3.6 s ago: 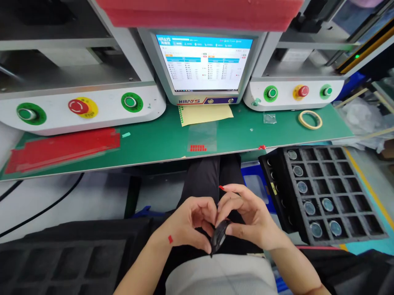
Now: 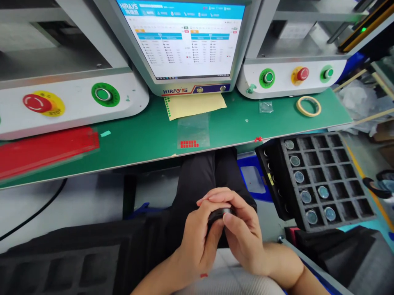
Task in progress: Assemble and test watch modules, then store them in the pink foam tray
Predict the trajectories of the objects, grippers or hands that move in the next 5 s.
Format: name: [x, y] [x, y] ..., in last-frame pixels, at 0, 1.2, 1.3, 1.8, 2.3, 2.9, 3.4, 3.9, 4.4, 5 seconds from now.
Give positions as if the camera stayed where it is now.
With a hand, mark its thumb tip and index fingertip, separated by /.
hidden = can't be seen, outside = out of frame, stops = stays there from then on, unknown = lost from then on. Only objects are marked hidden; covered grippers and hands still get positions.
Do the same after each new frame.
black round watch module: [219, 216] [223, 237] [223, 240] [223, 252] [217, 264] [220, 270] [218, 261] [222, 242] [220, 231] [186, 128]
left hand: [222, 219]/[232, 207] [220, 222]/[235, 213] [220, 226]/[235, 217] [219, 232]/[237, 239] [212, 232]/[232, 243] [212, 245]/[223, 271] [211, 233]/[227, 257] [210, 222]/[226, 239] [214, 210]/[229, 223] [187, 124]/[185, 120]
right hand: [225, 215]/[213, 203] [211, 258]/[231, 243] [214, 265]/[227, 250] [217, 288]/[232, 259] [215, 288]/[218, 276] outside/[229, 280] [225, 292]/[235, 269] [216, 274]/[239, 241] [216, 257]/[232, 235] [237, 188]/[239, 186]

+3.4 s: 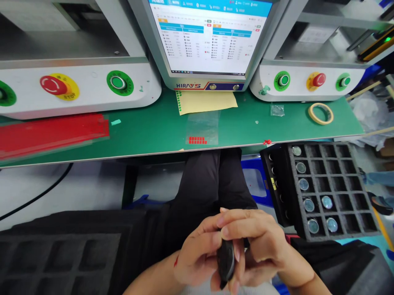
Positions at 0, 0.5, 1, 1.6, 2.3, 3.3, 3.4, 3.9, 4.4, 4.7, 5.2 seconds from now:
black round watch module: [225, 261] [229, 241] [228, 231] [196, 124] stops
black round watch module: hidden hidden hidden hidden hidden hidden hidden outside outside [123, 242] [216, 207]
left hand: [222, 231]/[236, 257] [220, 220]/[237, 239] [225, 208]/[239, 223] [198, 120]/[196, 116] [212, 164]/[220, 172] [134, 185]/[137, 199] [75, 238]/[79, 242] outside outside [115, 259]/[112, 227] [209, 219]/[213, 203]
right hand: [236, 293]/[244, 270] [223, 273]/[246, 243] [223, 256]/[241, 236] [246, 188]/[248, 187] [216, 205]/[217, 199] [229, 212]/[230, 214] [227, 209]/[230, 210] unknown

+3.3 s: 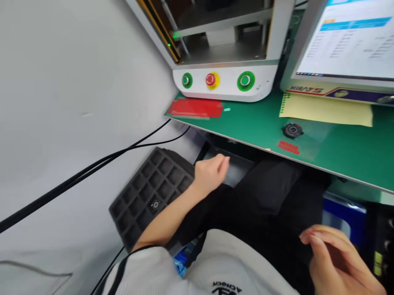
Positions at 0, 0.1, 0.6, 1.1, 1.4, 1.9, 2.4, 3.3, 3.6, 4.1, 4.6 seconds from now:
black round watch module: hidden hidden [158, 203] [152, 197] [217, 190] [306, 220] [302, 243] [317, 237] [316, 238] [317, 236] [308, 201]
left hand: [228, 157]/[223, 168] [187, 169]/[186, 172] [159, 205]/[157, 199] [160, 199]/[151, 191] [214, 196]/[212, 176] [288, 225]/[316, 216] [299, 260]/[328, 234] [308, 248]/[338, 221] [308, 246]/[341, 224] [305, 240]/[341, 225] [301, 198]/[322, 201]

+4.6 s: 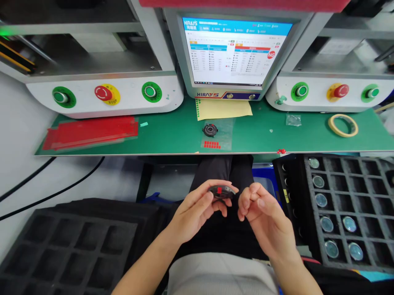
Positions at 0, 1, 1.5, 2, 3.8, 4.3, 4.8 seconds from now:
black round watch module: [222, 193] [228, 210] [240, 219] [232, 222] hidden [239, 187] [253, 182]
left hand: [216, 193]/[230, 187] [229, 212]/[240, 206] [237, 221]/[253, 205] [232, 204]/[244, 218] unknown
right hand: [256, 199]/[253, 197] [233, 213]/[228, 195] [242, 217]/[235, 208] [230, 241]/[247, 212] unknown

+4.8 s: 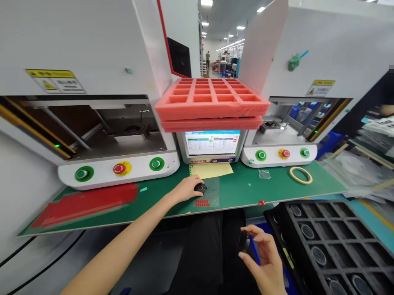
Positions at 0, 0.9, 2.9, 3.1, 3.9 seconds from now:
black round watch module: [200, 188] [208, 185] [205, 187] [205, 187] [207, 183]
black round watch module: [243, 241] [241, 186] [228, 183] stops
black round watch module: [132, 129] hidden hidden [148, 169] [170, 196]
black round watch module: [270, 125] [270, 125] hidden [282, 142] [266, 184]
left hand: [204, 195]/[204, 188] [212, 184]/[211, 183] unknown
right hand: [241, 251]/[252, 244] [241, 193]/[242, 185] unknown

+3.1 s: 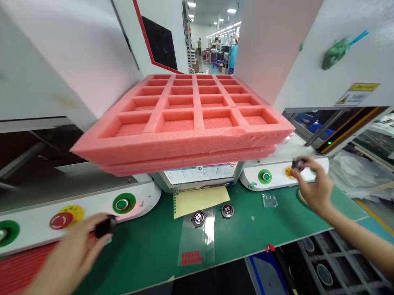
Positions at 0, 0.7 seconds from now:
black round watch module: [105, 227] [149, 250]
black round watch module: [300, 164] [278, 219]
left hand: [110, 228]/[112, 204] [208, 219]/[199, 211]
right hand: [291, 164]/[294, 160] [228, 218]/[226, 203]

